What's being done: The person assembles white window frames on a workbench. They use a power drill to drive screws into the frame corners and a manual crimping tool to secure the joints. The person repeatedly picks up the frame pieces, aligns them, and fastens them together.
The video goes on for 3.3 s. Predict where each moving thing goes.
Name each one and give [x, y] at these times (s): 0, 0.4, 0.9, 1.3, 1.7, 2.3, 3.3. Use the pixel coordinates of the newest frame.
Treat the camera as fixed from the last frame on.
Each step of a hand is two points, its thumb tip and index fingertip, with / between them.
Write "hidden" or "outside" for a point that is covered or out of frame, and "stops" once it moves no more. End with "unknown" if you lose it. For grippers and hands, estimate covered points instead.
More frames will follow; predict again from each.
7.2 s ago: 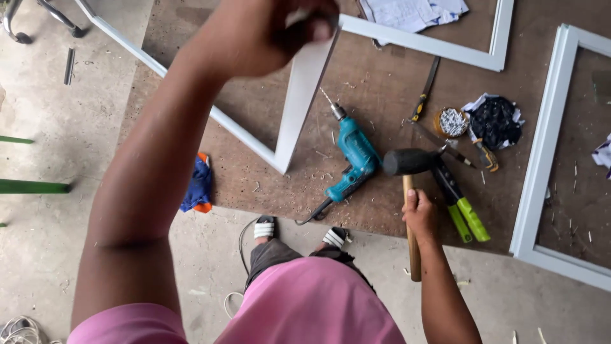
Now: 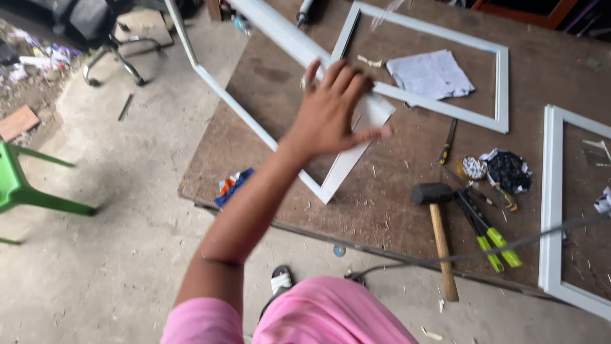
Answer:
teal power drill: hidden [429, 164] [397, 193] stops
black rivet tool with green handles: [481, 226] [481, 226] [481, 226] [481, 226] [494, 206] [518, 90] [459, 35]
white window frame: [351, 158] hidden hidden hidden [373, 124] [366, 126] [362, 123]

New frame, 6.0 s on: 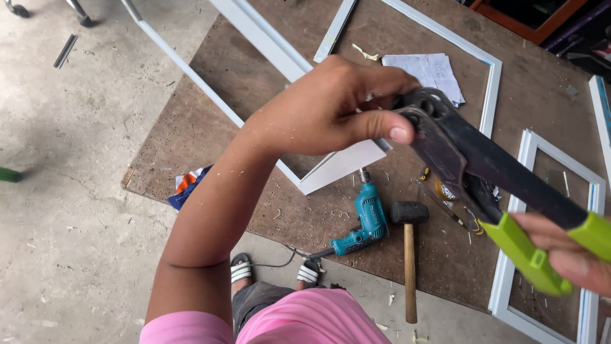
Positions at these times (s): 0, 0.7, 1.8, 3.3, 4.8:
black rivet tool with green handles: [496, 182] [493, 174] [471, 185] [488, 189] [432, 226]
white window frame: [344, 164] [336, 173] [364, 179] [391, 193] [412, 137]
left hand: [407, 134]/[406, 115] [401, 139]/[402, 120] [423, 105]/[440, 66] [398, 150]/[420, 126] [396, 132]/[400, 118]
right hand: [561, 265]/[512, 226] [549, 245]/[511, 220] [492, 245]/[490, 239] [497, 215]/[523, 219] [492, 155]/[505, 161]

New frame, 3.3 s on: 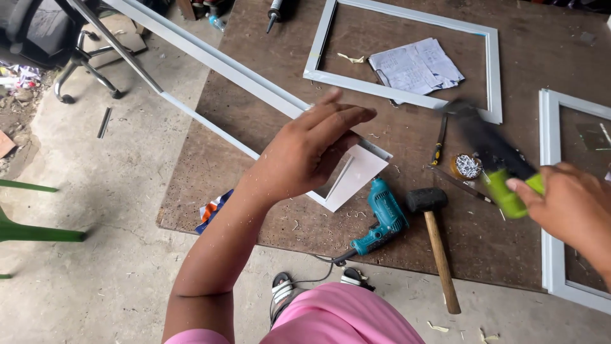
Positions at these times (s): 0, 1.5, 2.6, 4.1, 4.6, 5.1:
black rivet tool with green handles: [498, 158] [454, 208] stops
white window frame: [355, 177] [412, 125] [417, 231] stops
white window frame with blue tape: [551, 158] [551, 158] [582, 142] hidden hidden hidden
blue and orange cloth: [213, 210] [213, 210] [213, 210] [320, 252] [292, 244] [238, 255]
left hand: [352, 137]/[365, 111] [392, 123]/[394, 109] [426, 129]/[422, 108] [317, 263]/[328, 247] [289, 244]/[299, 228] [268, 233]/[260, 208]
right hand: [509, 182]/[541, 180] [504, 122]/[522, 126] [565, 195]/[580, 199] unknown

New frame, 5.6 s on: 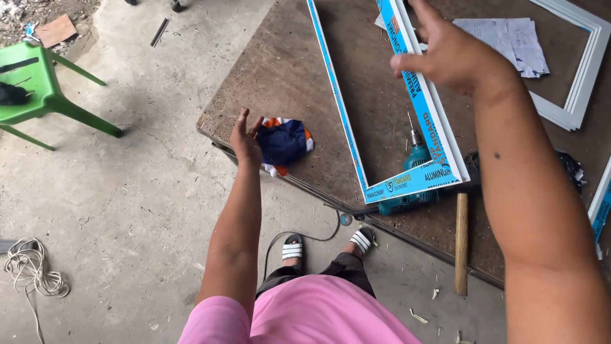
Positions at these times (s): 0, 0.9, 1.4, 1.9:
teal power drill: [418, 161] [418, 161] [418, 161] [429, 191]
left hand: [244, 117]/[246, 109] [336, 110]/[371, 64] [373, 120]/[417, 103] [483, 123]/[440, 115]
right hand: [392, 63]/outside [372, 108]/[378, 99] [379, 121]/[385, 120] [408, 195]/[400, 170]

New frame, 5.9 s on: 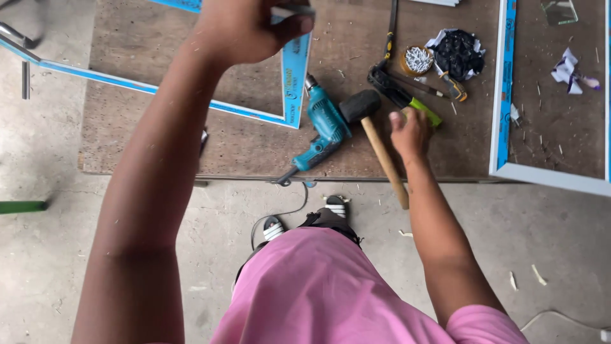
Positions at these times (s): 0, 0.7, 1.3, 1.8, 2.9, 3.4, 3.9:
black rivet tool with green handles: [400, 97] [418, 103] [414, 110] [414, 110] [414, 106] [434, 111] [426, 105]
white window frame with blue tape: [294, 76] [314, 58] [313, 64] [308, 61] [302, 61] hidden hidden
small rivet: hidden hidden [410, 56] [394, 69] hidden hidden hidden
left hand: [306, 22]/[299, 17] [296, 35]/[296, 24] [288, 39]/[289, 27] [283, 35]/[287, 24] [282, 32]/[283, 22] unknown
right hand: [394, 114]/[403, 112] [413, 121]/[420, 112] [407, 59]/[408, 57] [396, 63]/[398, 59] [399, 103]/[396, 57] [432, 104]/[403, 64] [404, 102]/[400, 59]

